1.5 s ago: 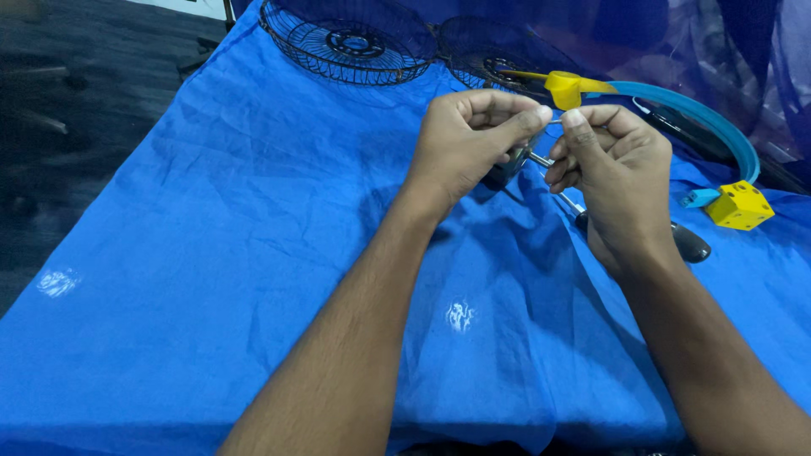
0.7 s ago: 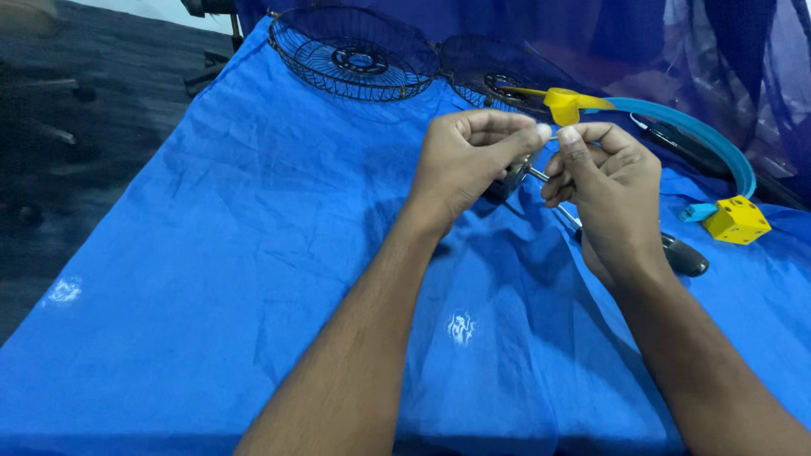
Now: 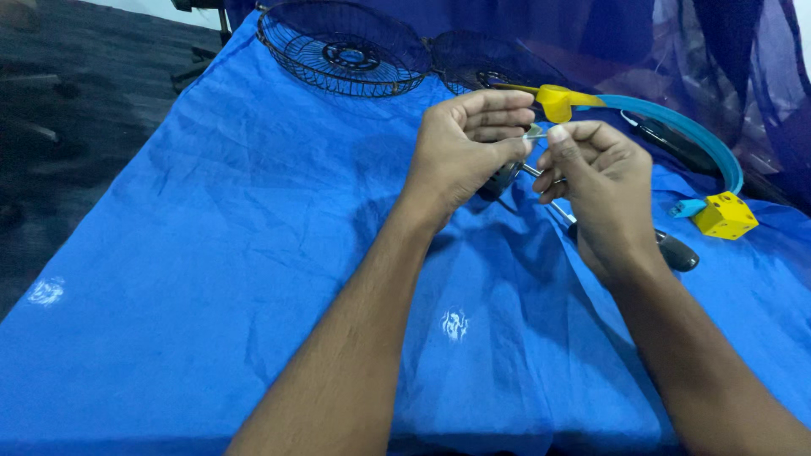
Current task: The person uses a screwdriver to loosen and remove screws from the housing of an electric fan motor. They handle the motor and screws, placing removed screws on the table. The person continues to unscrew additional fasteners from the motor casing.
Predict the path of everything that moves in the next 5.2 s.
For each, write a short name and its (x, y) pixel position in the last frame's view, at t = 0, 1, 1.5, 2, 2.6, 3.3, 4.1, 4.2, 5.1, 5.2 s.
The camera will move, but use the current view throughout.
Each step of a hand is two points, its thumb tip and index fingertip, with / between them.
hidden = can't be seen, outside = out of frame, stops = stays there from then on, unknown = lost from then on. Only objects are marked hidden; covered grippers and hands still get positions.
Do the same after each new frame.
metal electric fan motor: (504, 171) (522, 129) (481, 121) (474, 121) (473, 127) stops
black-handled screwdriver: (573, 231) (596, 238) (615, 205) (598, 187) (566, 196) (559, 187) (559, 191) stops
small silver screw: (537, 137) (640, 208) hidden hidden hidden hidden hidden hidden hidden hidden
left hand: (530, 140)/(529, 99) (536, 149)/(502, 110) (508, 130)/(470, 99) (494, 142)/(465, 88) (493, 146)/(472, 95) (494, 145)/(465, 96) (496, 150)/(469, 96) (497, 153)/(470, 97) (496, 156)/(472, 109) (496, 155)/(470, 107)
right hand: (559, 136)/(552, 142) (591, 258)/(616, 248) (619, 216)/(611, 230) (619, 195)/(606, 213) (584, 214)/(586, 218) (574, 204)/(575, 213) (589, 201)/(577, 218) (596, 194)/(564, 223) (587, 205)/(555, 233) (605, 193)/(556, 226)

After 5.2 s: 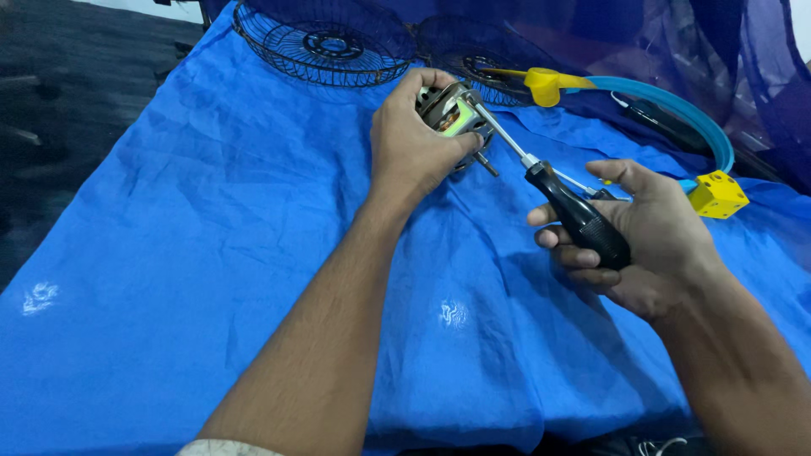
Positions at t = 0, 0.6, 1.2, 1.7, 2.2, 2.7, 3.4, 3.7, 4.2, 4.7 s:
black-handled screwdriver: (544, 177) (545, 167) (546, 162) stops
left hand: (480, 137)/(452, 89) (479, 128)/(444, 82) (473, 124)/(441, 83) (473, 121)/(442, 80) (471, 117)/(440, 79) (464, 115)/(437, 75) (468, 118)/(439, 77) stops
right hand: (592, 172)/(544, 209) (585, 165)/(541, 188) (600, 178)/(572, 173) (599, 172)/(594, 153) (595, 174)/(582, 166) (601, 177)/(588, 165) (601, 169)/(579, 178) (589, 166)/(564, 188) (604, 165)/(575, 190) (595, 168)/(576, 186)

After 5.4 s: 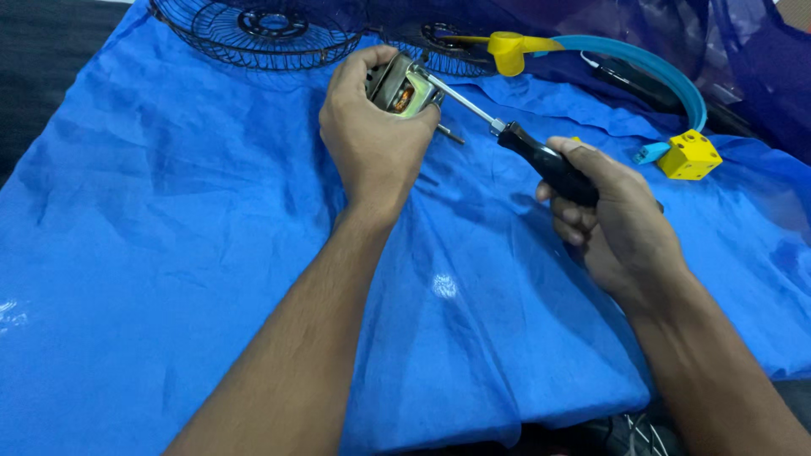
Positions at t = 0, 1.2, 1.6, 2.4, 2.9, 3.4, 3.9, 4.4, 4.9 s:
metal electric fan motor: (402, 89) (401, 88) (407, 90) (412, 89) (407, 97) (413, 100) (419, 105) (416, 103) (408, 98)
black-handled screwdriver: (513, 137) (517, 131) (517, 143) (530, 132) (528, 130) (540, 118) (546, 128) (544, 127) (539, 108)
left hand: (425, 102)/(392, 63) (427, 97)/(388, 55) (433, 97)/(396, 58) (434, 101)/(401, 61) (426, 108)/(395, 65) (431, 109)/(403, 65) (434, 115)/(409, 70) (433, 116)/(408, 71) (425, 107)/(395, 63)
right hand: (575, 155)/(549, 154) (581, 151)/(566, 139) (583, 144)/(560, 172) (587, 156)/(590, 136) (629, 131)/(583, 148) (627, 124)/(616, 121) (620, 139)/(621, 131) (597, 135)/(621, 118) (609, 96)/(597, 116)

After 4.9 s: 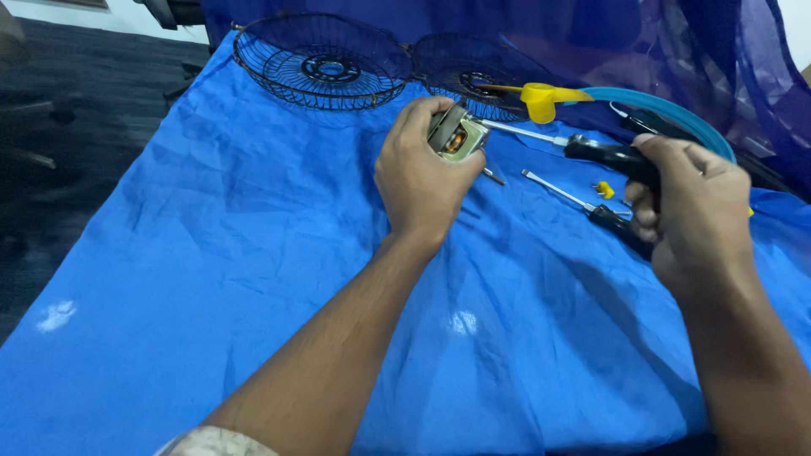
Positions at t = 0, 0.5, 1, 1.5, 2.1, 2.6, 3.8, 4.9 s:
right hand: (649, 140)/(637, 158) (646, 136)/(629, 159) (660, 138)/(634, 131) (652, 149)/(635, 147) (636, 149)/(621, 148) (638, 153)/(629, 149) stops

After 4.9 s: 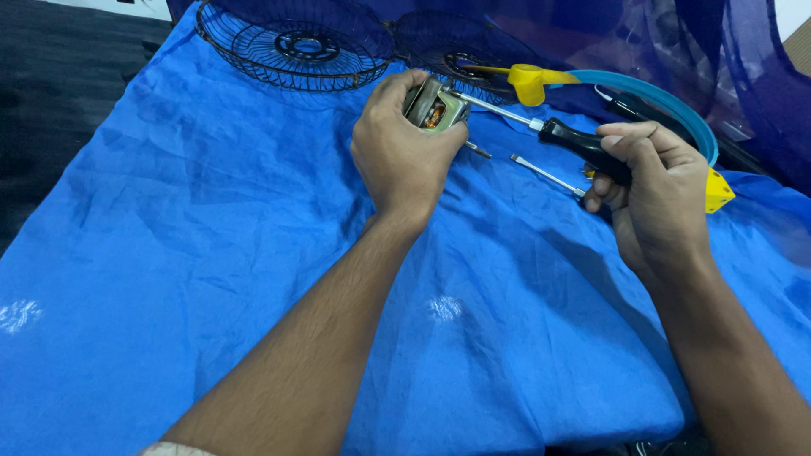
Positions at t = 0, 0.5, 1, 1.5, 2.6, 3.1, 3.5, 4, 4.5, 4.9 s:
right hand: (617, 139)/(603, 135) (602, 136)/(594, 118) (603, 140)/(596, 123) (618, 133)/(596, 128) (613, 140)/(595, 137) (608, 133)/(586, 141) (626, 128)/(590, 134) (607, 143)/(599, 128) (607, 145)/(607, 123) (616, 135)/(605, 119)

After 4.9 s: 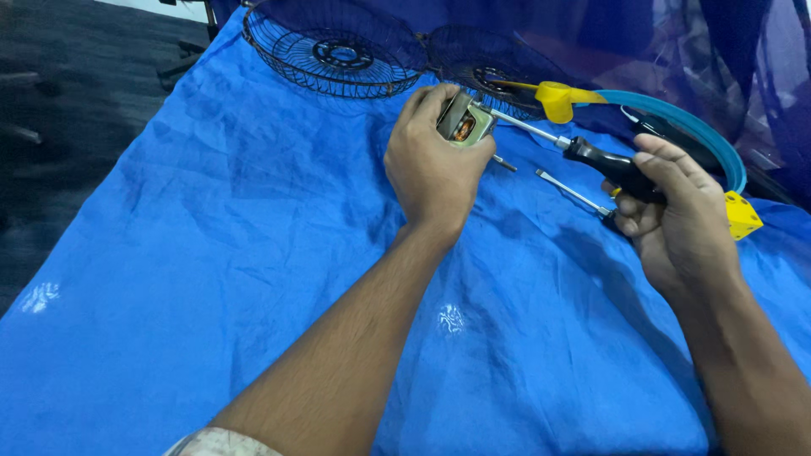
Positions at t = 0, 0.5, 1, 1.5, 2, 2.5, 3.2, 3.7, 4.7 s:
metal electric fan motor: (465, 122) (466, 119) (471, 118) (467, 117) (460, 116) (451, 111) stops
black-handled screwdriver: (578, 151) (580, 149) (598, 113) (590, 116) (587, 118) (578, 122) (581, 122) (581, 122) (569, 125)
left hand: (479, 133)/(455, 89) (483, 132)/(460, 89) (487, 129)/(464, 89) (482, 126)/(458, 86) (476, 126)/(448, 85) (467, 114)/(434, 78) (472, 120)/(441, 83) (468, 114)/(432, 77) (467, 115)/(433, 76)
right hand: (646, 159)/(635, 143) (656, 153)/(627, 159) (656, 120)/(651, 98) (651, 108)/(650, 84) (640, 121)/(644, 97) (614, 133)/(617, 125) (619, 129)/(625, 123) (619, 130)/(625, 125) (604, 133)/(609, 126)

